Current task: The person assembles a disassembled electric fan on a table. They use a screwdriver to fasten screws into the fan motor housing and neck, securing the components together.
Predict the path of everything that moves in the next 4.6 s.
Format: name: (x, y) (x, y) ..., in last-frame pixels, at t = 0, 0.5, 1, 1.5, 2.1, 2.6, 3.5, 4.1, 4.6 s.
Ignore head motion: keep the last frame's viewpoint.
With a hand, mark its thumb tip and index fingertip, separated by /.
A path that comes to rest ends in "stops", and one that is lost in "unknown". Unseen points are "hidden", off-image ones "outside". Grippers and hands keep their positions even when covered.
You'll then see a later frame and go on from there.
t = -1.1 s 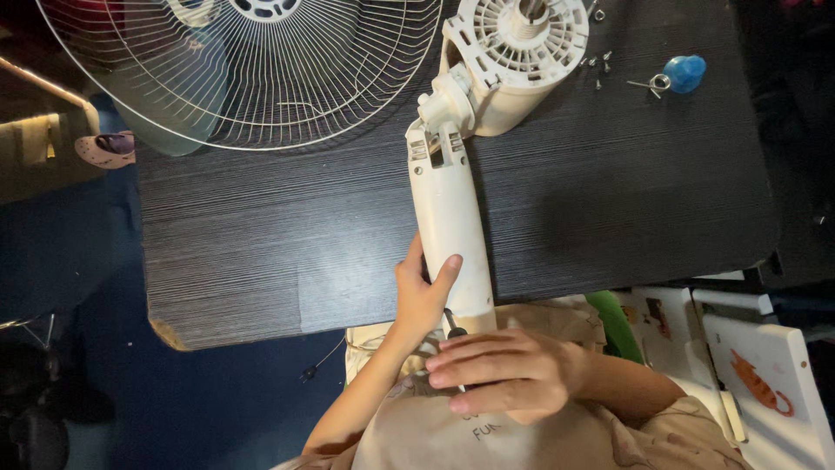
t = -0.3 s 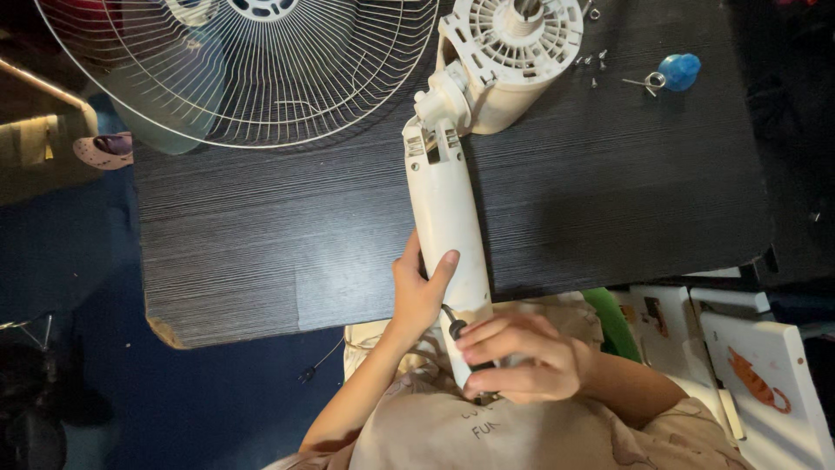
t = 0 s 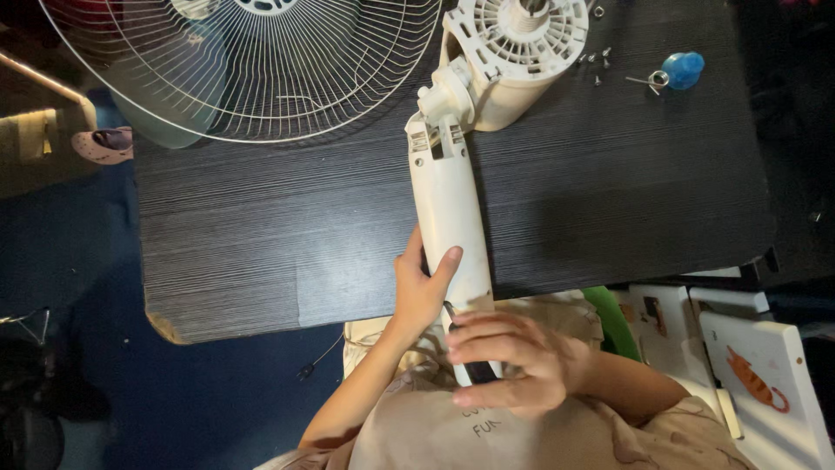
black-handled screwdriver: (467, 346) (468, 345) (468, 338) (465, 338) (472, 337) (472, 349) (472, 361) (460, 288) (470, 304)
left hand: (457, 249)/(446, 219) (456, 248)/(443, 218) (454, 247)/(443, 218) (454, 245)/(445, 222) (453, 245)/(443, 220) (459, 246)/(443, 212) (470, 269)/(427, 207) (469, 296)/(471, 282) (476, 304)/(481, 286)
right hand: (463, 399)/(460, 391) (457, 395)/(452, 390) (462, 368)/(463, 362) (453, 377)/(466, 363) (457, 375)/(487, 350) (464, 371)/(469, 366) (450, 388)/(464, 356) (574, 297)/(602, 258) unknown

